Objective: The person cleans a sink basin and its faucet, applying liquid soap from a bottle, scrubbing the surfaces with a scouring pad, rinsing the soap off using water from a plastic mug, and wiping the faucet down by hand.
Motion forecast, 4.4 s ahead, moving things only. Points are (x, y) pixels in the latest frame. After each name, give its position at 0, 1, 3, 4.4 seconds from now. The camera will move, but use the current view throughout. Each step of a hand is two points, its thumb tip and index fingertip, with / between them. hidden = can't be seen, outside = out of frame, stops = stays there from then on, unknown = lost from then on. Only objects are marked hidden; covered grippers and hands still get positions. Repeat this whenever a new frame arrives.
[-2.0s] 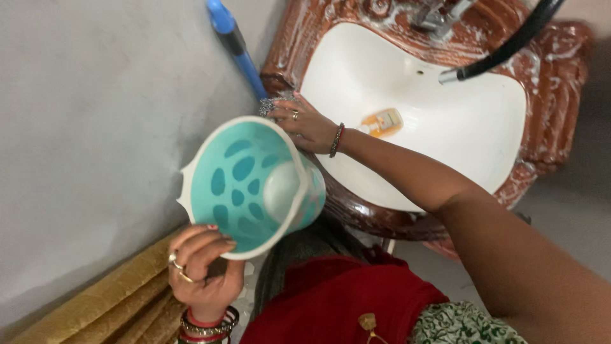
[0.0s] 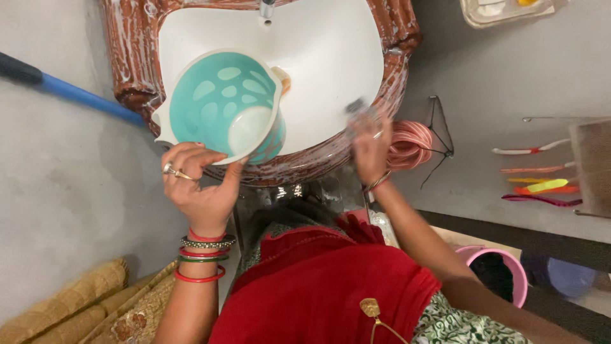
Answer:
teal and white plastic mug: (225, 110) (191, 126) (151, 159) (188, 141)
steel wool scouring pad: (357, 109) (310, 112) hidden (214, 35)
left hand: (242, 153)/(220, 158) (201, 166)/(186, 171) (151, 181)/(126, 192) (179, 172)/(150, 178)
right hand: (356, 131)/(352, 115) (312, 118)/(306, 110) (233, 136)/(213, 112) (249, 30)/(224, 33)

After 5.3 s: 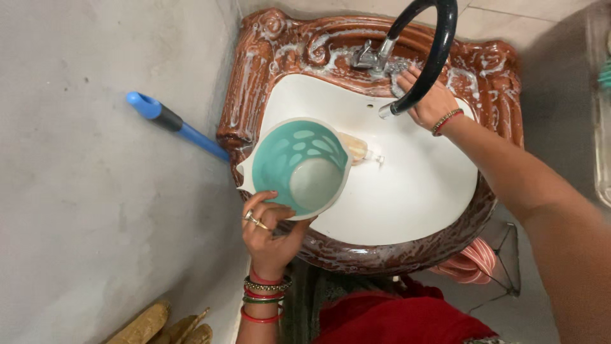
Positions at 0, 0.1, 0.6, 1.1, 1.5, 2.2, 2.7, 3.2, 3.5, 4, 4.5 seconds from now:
teal and white plastic mug: (298, 169) (300, 166) (319, 156) (328, 157) (346, 154) (351, 159) stops
steel wool scouring pad: (398, 71) (404, 72) (326, 41) (394, 64) (390, 59) (389, 17) (470, 43) (491, 72) (476, 58) (515, 128) (519, 83)
left hand: (308, 213)/(290, 214) (312, 208)/(294, 210) (335, 183)/(322, 179) (334, 186)/(328, 178) (345, 183)/(343, 169) (355, 98)/(348, 57) (371, 100)/(357, 50) stops
right hand: (402, 105)/(398, 78) (398, 104)/(397, 80) (309, 86)/(322, 51) (385, 89)/(391, 70) (410, 30)/(393, 36) (405, 43)/(392, 21) (448, 63)/(459, 45) (472, 86)/(484, 82) (451, 70)/(473, 62) (488, 117)/(521, 128) (482, 95)/(515, 92)

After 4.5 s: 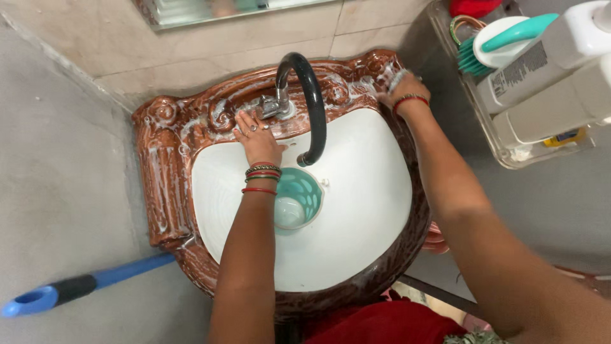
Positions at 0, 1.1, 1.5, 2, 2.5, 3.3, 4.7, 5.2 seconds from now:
teal and white plastic mug: (296, 198) (296, 198) (296, 198) (296, 198) (279, 201) outside (292, 198) (290, 221)
steel wool scouring pad: (400, 78) (404, 91) (417, 112) (385, 264) (371, 284) hidden hidden hidden
black flexible faucet spout: (312, 90) (312, 90) (312, 90) (312, 90) (312, 90) (312, 90) (312, 90) (296, 95)
chrome faucet handle: (270, 107) (270, 107) (270, 107) (270, 107) hidden hidden (234, 130) (235, 141)
left hand: (284, 145)/(249, 111) (283, 146)/(248, 111) (287, 148)/(253, 112) (305, 181)/(278, 164) (311, 250)/(302, 249) outside (295, 230)/(296, 225) (300, 174)/(278, 142)
right hand: (376, 101)/(402, 85) (378, 108)/(412, 89) (398, 125)/(427, 103) (397, 278)/(385, 260) (376, 294)/(372, 284) (275, 338)/(265, 310) (251, 133)/(238, 105) (295, 145)/(279, 151)

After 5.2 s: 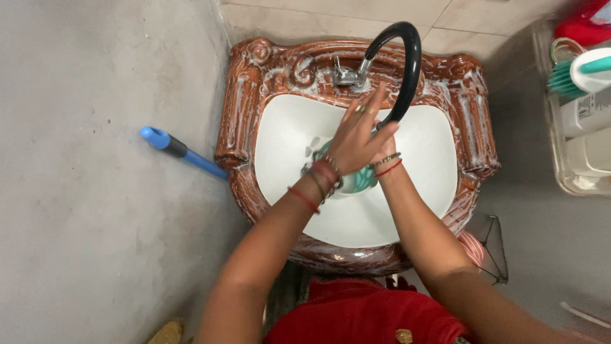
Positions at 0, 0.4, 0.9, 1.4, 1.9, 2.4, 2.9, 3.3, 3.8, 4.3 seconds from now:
black flexible faucet spout: (412, 55) (408, 25) (413, 24) (410, 23) (407, 18) (408, 25) (412, 30) (393, 23) outside (417, 4)
left hand: (390, 124)/(381, 90) (424, 29)/(422, 24) (428, 23)/(428, 18) (413, 18)/(421, 6) (379, 108)/(377, 107) (392, 113)/(386, 91) (408, 108)/(405, 85) (418, 61)/(403, 58) (401, 23)/(397, 30) (420, 29)/(414, 32)
right hand: (376, 110)/(360, 110) (376, 79)/(384, 84) (373, 101)/(368, 111) (379, 63)/(396, 76) (380, 28)/(387, 22) (420, 44)/(383, 68) (444, 76)/(431, 82) (400, 12)/(404, 20) (363, 73)/(352, 70) (388, 71)/(377, 61)

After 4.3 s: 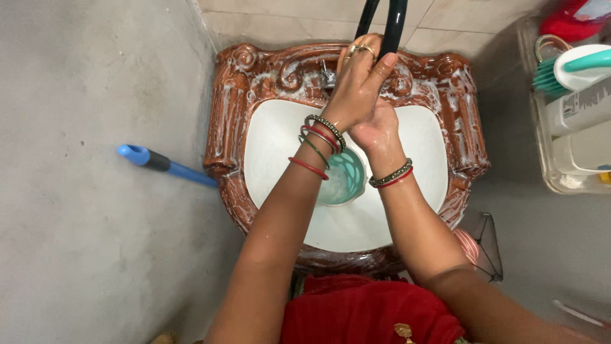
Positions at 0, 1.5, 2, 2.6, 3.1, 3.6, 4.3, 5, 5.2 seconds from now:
steel wool scouring pad: hidden hidden hidden hidden hidden (356, 191) (357, 112) (360, 93) (359, 92)
black flexible faucet spout: (395, 21) (371, 1) (366, 17) (367, 1) (359, 42) (360, 53) (369, 29) (376, 1) outside
left hand: (391, 55)/(387, 56) (361, 32)/(369, 28) (368, 41)/(372, 65) (367, 28)/(363, 31) (371, 76)/(355, 92) (374, 76)/(359, 89) (383, 53)/(366, 58) (367, 38)/(361, 20) (362, 39)/(358, 24)
right hand: (368, 90)/(357, 79) (344, 83)/(331, 78) (366, 20)/(373, 29) outside (364, 156)/(359, 153) (363, 210)/(361, 199) (334, 123)/(334, 101) (366, 67)/(359, 61) (367, 48)/(352, 51)

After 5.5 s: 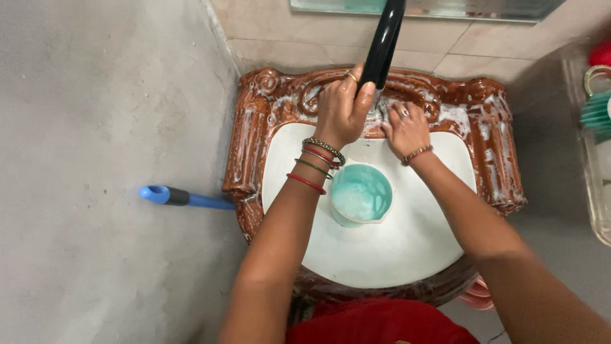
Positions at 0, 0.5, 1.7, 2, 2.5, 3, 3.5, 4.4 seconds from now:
steel wool scouring pad: (384, 111) (313, 91) (418, 96) (444, 97) (431, 148) (400, 175) stops
black flexible faucet spout: (386, 40) (395, 54) (402, 77) (411, 86) (424, 86) (420, 64) (411, 14) (436, 21)
left hand: (371, 83)/(369, 62) (390, 108)/(372, 117) (377, 168)/(377, 146) (379, 178)/(379, 151) (388, 174)/(394, 153) (437, 52)/(420, 61) (435, 5)/(417, 13) (357, 88)/(349, 90)
right hand: (383, 123)/(389, 106) (317, 128)/(326, 105) (383, 111)/(384, 90) (438, 117)/(445, 106) (407, 154)/(399, 152) (416, 101)/(403, 95) (421, 35)/(396, 27) (403, 30)/(401, 52)

